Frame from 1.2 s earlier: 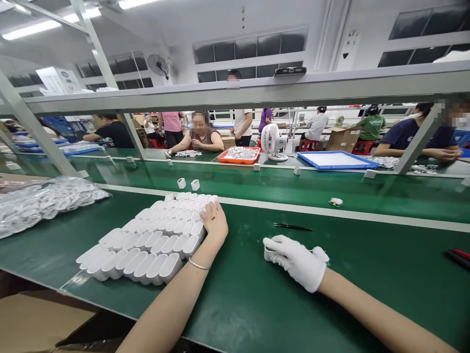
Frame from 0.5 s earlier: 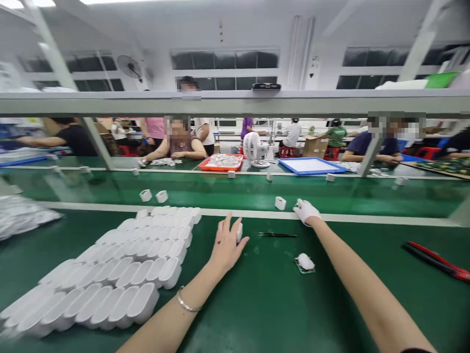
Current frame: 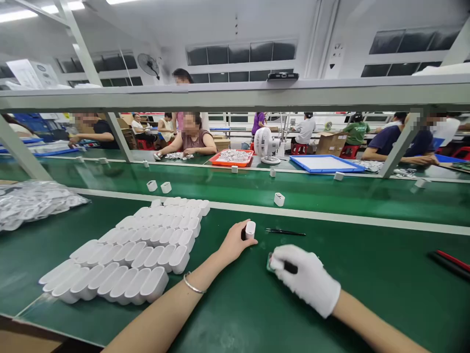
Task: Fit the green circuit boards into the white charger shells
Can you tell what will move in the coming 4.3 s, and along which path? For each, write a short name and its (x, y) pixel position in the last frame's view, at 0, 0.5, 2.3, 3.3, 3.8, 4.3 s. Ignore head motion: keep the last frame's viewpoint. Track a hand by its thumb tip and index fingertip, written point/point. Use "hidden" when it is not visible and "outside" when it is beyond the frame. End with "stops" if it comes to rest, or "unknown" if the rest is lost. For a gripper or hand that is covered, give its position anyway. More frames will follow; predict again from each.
white charger shell: (250, 229) (266, 239) (277, 254) (285, 259) (277, 258) (289, 200)
green circuit board with white pad: (311, 228) (313, 260) stops
left hand: (256, 241)/(252, 220) (268, 254)/(268, 228) (269, 256)/(281, 242) (283, 274)/(290, 247) (281, 270)/(270, 227) (245, 225)/(232, 209)
right hand: (282, 259)/(278, 261) (280, 275)/(277, 258) (282, 265)/(276, 261) (285, 262)/(278, 242) (274, 277)/(270, 249) (288, 203)/(284, 201)

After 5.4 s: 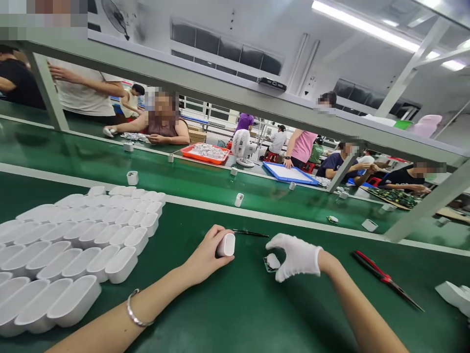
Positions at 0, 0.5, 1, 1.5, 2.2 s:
white charger shell: (226, 245) (230, 252) (231, 267) stops
green circuit board with white pad: (272, 262) (255, 262) (244, 268) (240, 271) (231, 270)
left hand: (232, 257)/(236, 238) (231, 263)/(240, 239) (232, 273)/(245, 248) (235, 276)/(243, 255) (236, 282)/(246, 251)
right hand: (279, 276)/(266, 252) (261, 271)/(262, 258) (252, 281)/(247, 270) (263, 283)/(261, 261) (257, 291)/(264, 256)

